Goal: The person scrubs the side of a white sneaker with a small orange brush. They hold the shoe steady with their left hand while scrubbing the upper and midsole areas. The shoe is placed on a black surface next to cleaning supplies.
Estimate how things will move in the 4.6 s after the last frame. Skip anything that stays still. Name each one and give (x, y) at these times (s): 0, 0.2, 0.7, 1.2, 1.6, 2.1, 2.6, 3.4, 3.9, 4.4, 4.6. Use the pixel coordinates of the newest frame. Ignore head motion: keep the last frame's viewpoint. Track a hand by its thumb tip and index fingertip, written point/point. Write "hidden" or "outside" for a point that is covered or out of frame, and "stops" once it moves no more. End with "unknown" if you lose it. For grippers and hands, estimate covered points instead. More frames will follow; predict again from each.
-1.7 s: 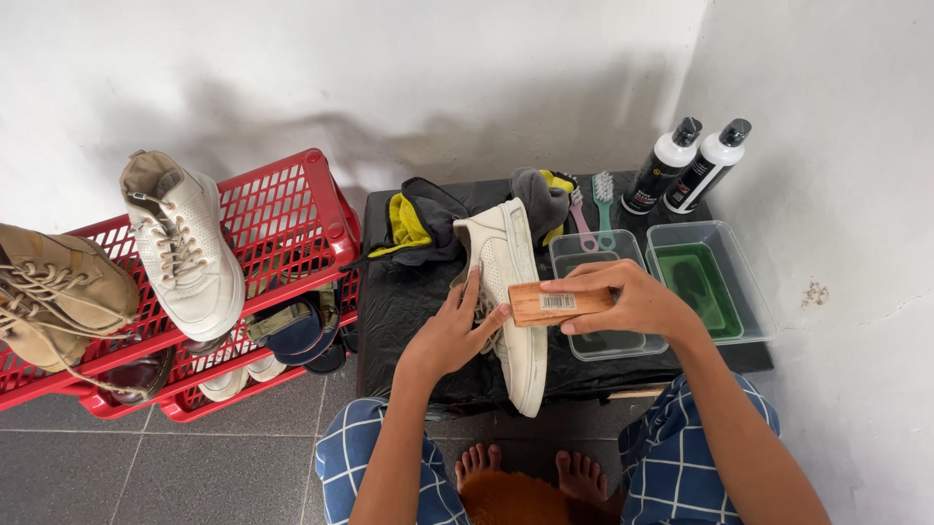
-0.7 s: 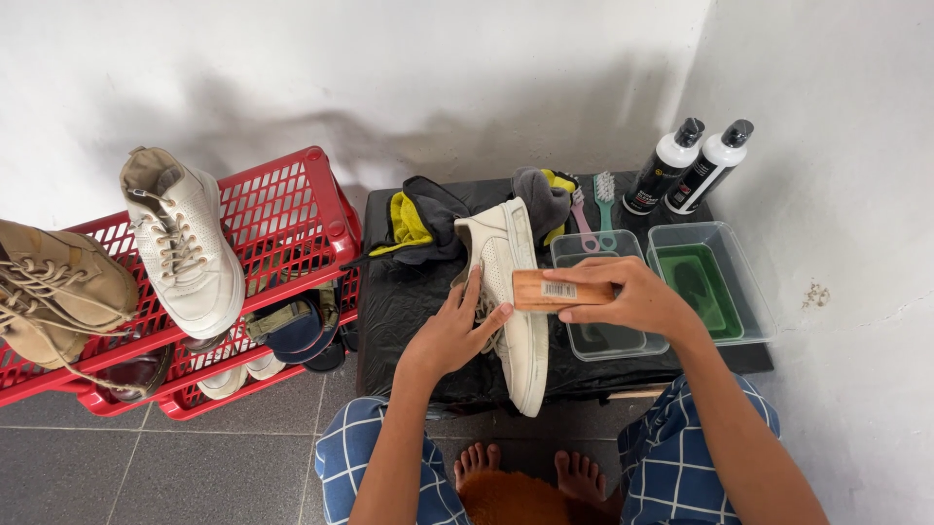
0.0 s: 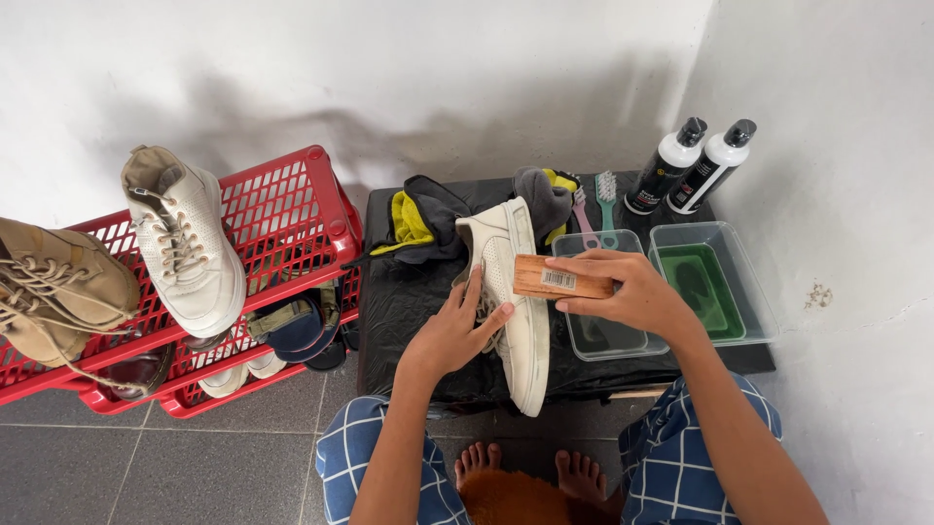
orange wooden scrub brush: (563, 279) (567, 298) (567, 281) (565, 299) (562, 293) (564, 302) (559, 311) (559, 312) (555, 318) (561, 323) (559, 314)
right hand: (561, 309)/(552, 261) (570, 326)/(555, 281) (566, 314)/(556, 268) (568, 327)/(554, 284) (564, 322)/(550, 279) (568, 331)/(552, 288) (567, 340)/(546, 299) (569, 342)/(547, 300) (562, 345)/(541, 307) (569, 352)/(547, 312) (569, 342)/(549, 304)

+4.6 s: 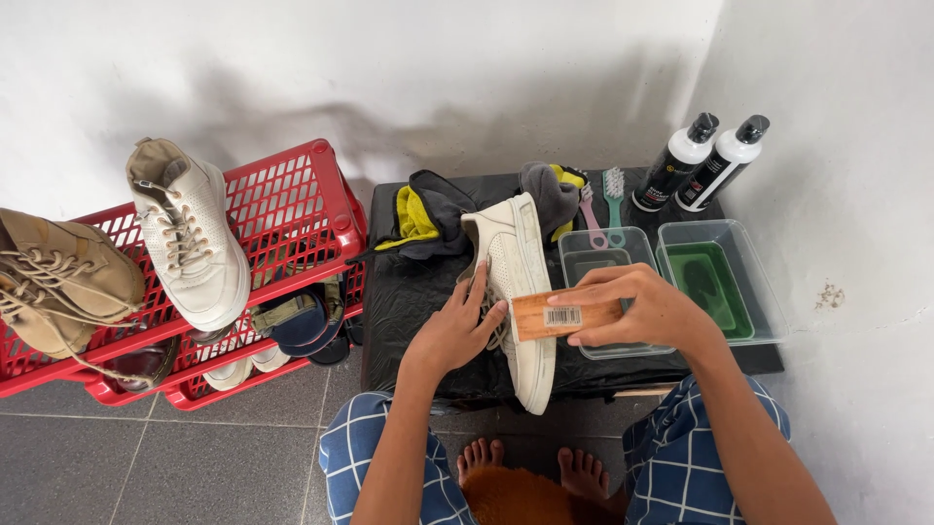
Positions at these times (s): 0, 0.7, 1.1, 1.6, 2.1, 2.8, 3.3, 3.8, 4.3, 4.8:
orange wooden scrub brush: (565, 314) (565, 304) (564, 291) (563, 293) (559, 320) (561, 326) (564, 306) (567, 329) (568, 314) (570, 328)
right hand: (574, 342)/(555, 303) (574, 336)/(553, 295) (569, 316)/(550, 275) (567, 324)/(550, 279) (570, 350)/(547, 309) (576, 355)/(550, 314) (573, 334)/(554, 295) (578, 360)/(553, 318) (575, 345)/(554, 302) (581, 359)/(558, 317)

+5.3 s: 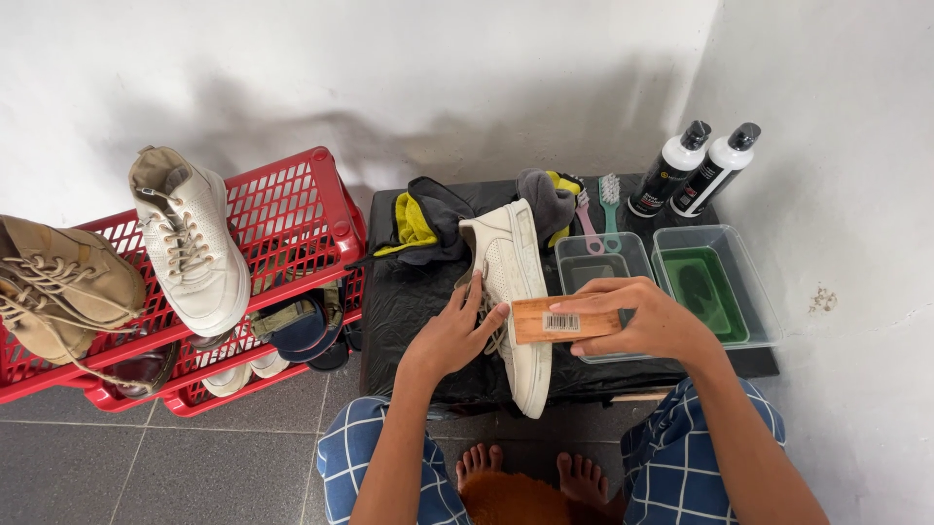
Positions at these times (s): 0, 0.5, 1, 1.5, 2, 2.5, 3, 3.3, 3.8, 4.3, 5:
orange wooden scrub brush: (566, 319) (561, 346) (562, 314) (562, 337) (563, 331) (562, 333) (561, 320) (562, 323) (564, 343) (563, 322) (560, 346)
right hand: (575, 352)/(555, 309) (577, 377)/(550, 334) (571, 343)/(552, 304) (574, 365)/(549, 324) (577, 361)/(553, 320) (575, 364)/(551, 321) (573, 351)/(552, 309) (573, 353)/(553, 313) (579, 374)/(552, 331) (574, 353)/(553, 312) (578, 376)/(549, 331)

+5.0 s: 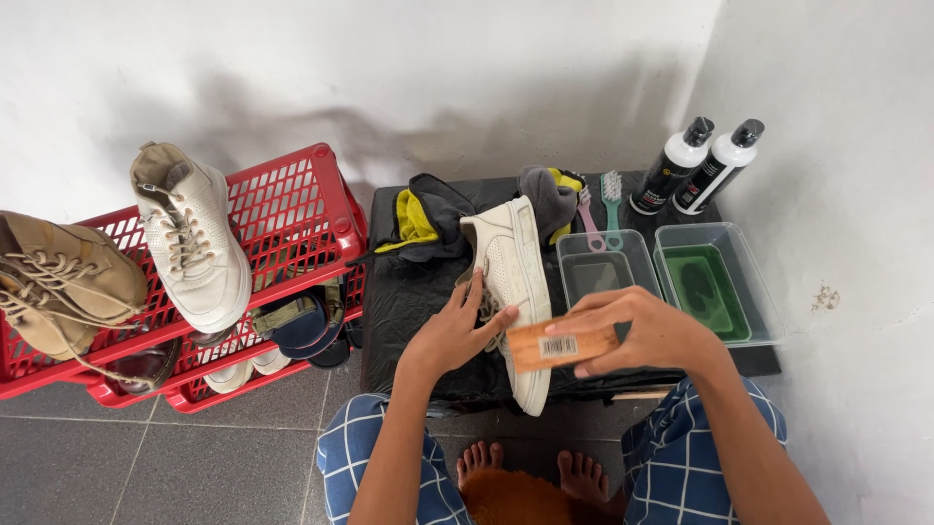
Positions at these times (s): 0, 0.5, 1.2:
orange wooden scrub brush: (562, 344) (566, 325) (565, 341)
right hand: (580, 375)/(552, 330) (580, 354)/(557, 314) (581, 372)/(554, 328)

